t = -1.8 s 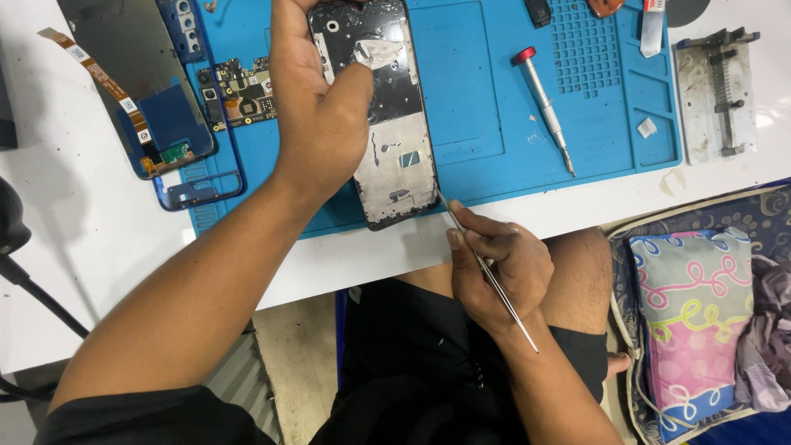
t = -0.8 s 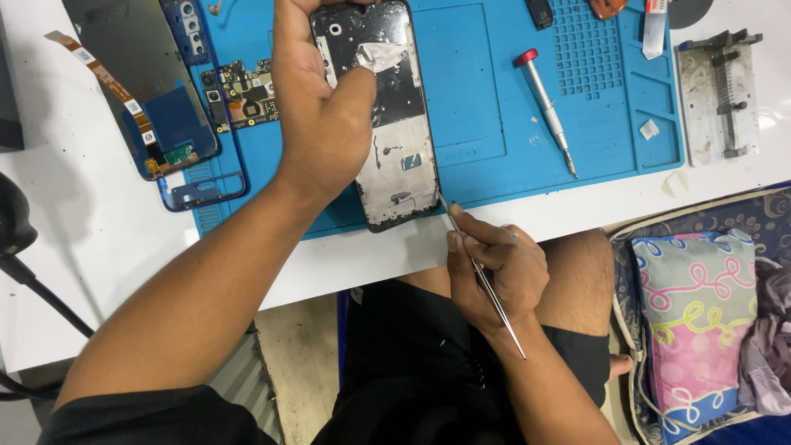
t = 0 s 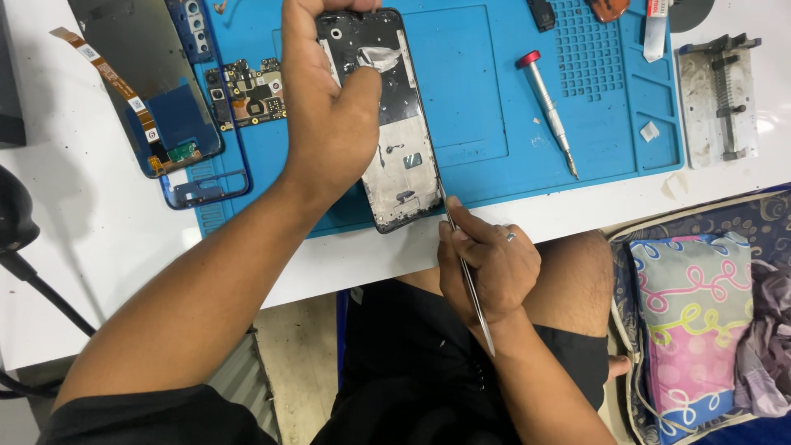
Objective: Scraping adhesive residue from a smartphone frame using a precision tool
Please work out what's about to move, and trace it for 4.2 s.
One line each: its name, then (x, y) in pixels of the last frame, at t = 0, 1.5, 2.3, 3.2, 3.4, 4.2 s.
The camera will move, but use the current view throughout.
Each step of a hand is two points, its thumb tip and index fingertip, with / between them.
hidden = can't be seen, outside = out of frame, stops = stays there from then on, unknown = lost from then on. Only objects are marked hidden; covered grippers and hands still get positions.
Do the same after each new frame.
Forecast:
metal tweezers: (467, 272) (471, 269) (484, 275) (463, 266) (461, 262) (486, 264)
left hand: (366, 70)/(361, 4) (368, 71)/(358, 6) (367, 69)/(358, 4) (358, 69)/(343, 4) stops
right hand: (447, 222)/(460, 249) (452, 221)/(465, 246) (459, 228)/(467, 253) (449, 219)/(459, 246) (446, 216)/(460, 240) (457, 216)/(470, 233)

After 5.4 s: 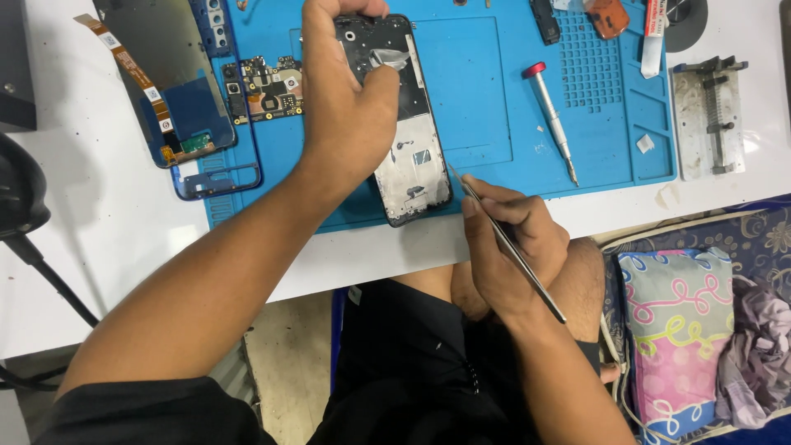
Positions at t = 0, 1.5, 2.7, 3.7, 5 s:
metal tweezers: (507, 244) (517, 247) (617, 311) (592, 321) (531, 288)
left hand: (376, 76)/(371, 8) (381, 79)/(380, 8) (389, 78)/(392, 4) (390, 78)/(398, 1) (377, 76)/(387, 17)
right hand: (472, 199)/(486, 217) (483, 207)/(503, 224) (584, 282)/(585, 251) (550, 310)/(507, 297) (478, 258)/(496, 250)

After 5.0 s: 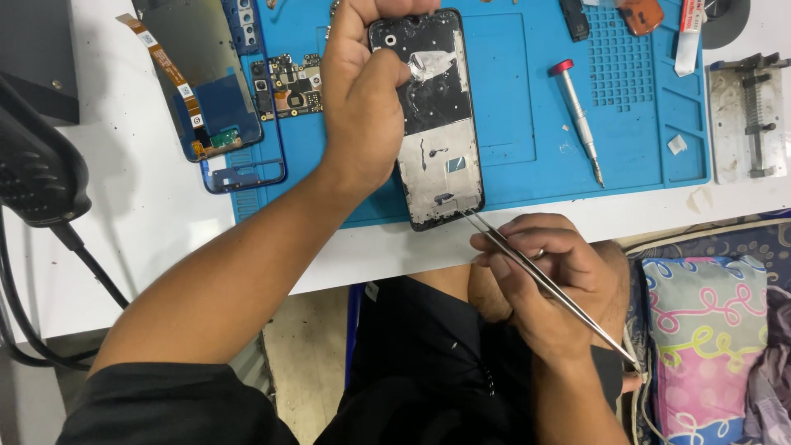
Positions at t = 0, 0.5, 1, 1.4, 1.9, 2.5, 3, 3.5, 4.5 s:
metal tweezers: (552, 289) (523, 275) (503, 274) (514, 279) (497, 275) (502, 280) (504, 275) (503, 279) (505, 283)
right hand: (498, 257)/(517, 249) (485, 235)/(496, 248) (478, 237)/(487, 254) (480, 239)/(494, 254) (473, 233)/(483, 251) (478, 236)/(485, 257) (474, 235)/(487, 249) (472, 239)/(484, 258) (478, 236)/(488, 261)

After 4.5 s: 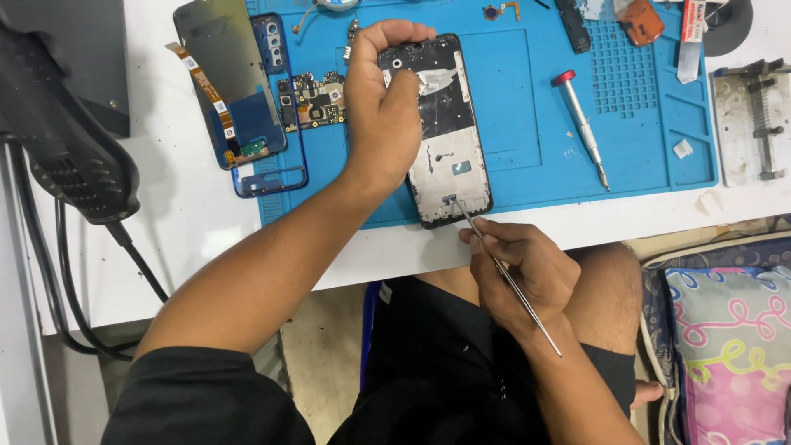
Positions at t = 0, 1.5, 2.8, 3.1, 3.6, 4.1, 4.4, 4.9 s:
right hand: (484, 235)/(493, 258) (477, 234)/(490, 257) (470, 229)/(485, 255) (479, 236)/(489, 250) (477, 238)/(490, 259) (466, 232)/(483, 253) (474, 234)/(484, 253) (477, 239)/(492, 260)

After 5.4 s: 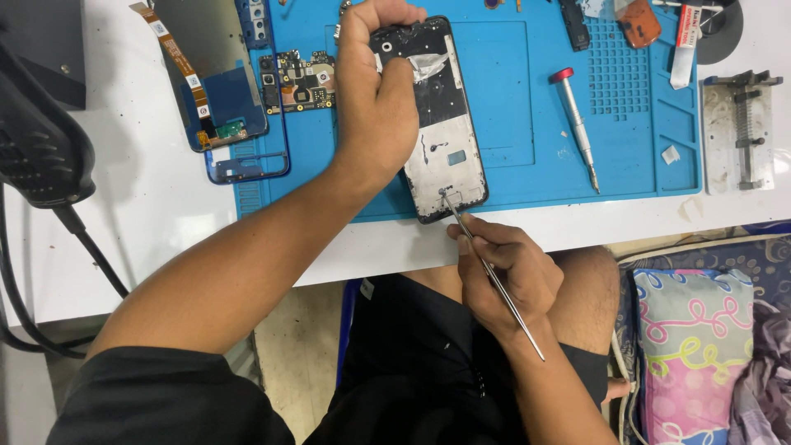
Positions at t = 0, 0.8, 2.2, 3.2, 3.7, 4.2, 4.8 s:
metal tweezers: (493, 277) (497, 278) (495, 279) (485, 263) (491, 280) (483, 273) (491, 270)
right hand: (467, 237)/(481, 258) (472, 240)/(484, 262) (466, 231)/(482, 250) (466, 218)/(474, 238) (463, 236)/(478, 254) (452, 227)/(473, 252) (462, 229)/(475, 248)

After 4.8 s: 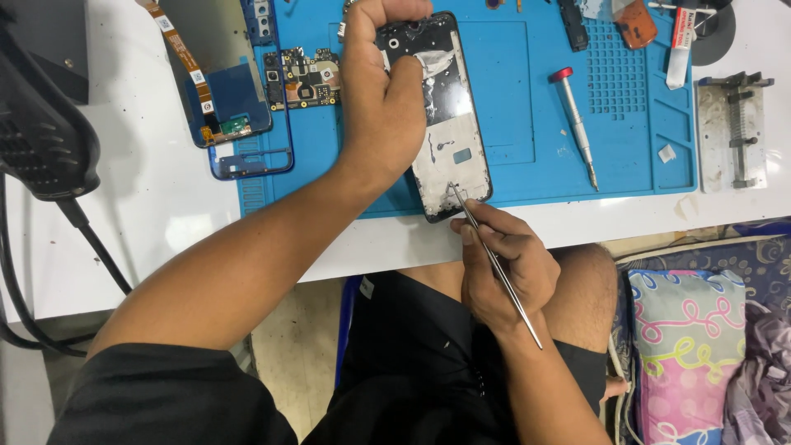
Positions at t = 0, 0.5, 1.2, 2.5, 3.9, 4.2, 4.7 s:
black and silver smartphone frame: (434, 116) (435, 118) (436, 118) (435, 118) (452, 110) stops
metal tweezers: (498, 268) (499, 275) (518, 280) (470, 276) (457, 267) (495, 283) (698, 356)
left hand: (408, 66)/(418, 16) (407, 66)/(421, 17) (409, 67)/(421, 15) (403, 72)/(422, 14) (419, 62)/(432, 7) stops
right hand: (470, 227)/(482, 247) (471, 234)/(485, 254) (495, 241)/(509, 248) (446, 224)/(449, 189) (473, 195)/(468, 194) (506, 203)/(502, 205) (722, 295)/(652, 291)

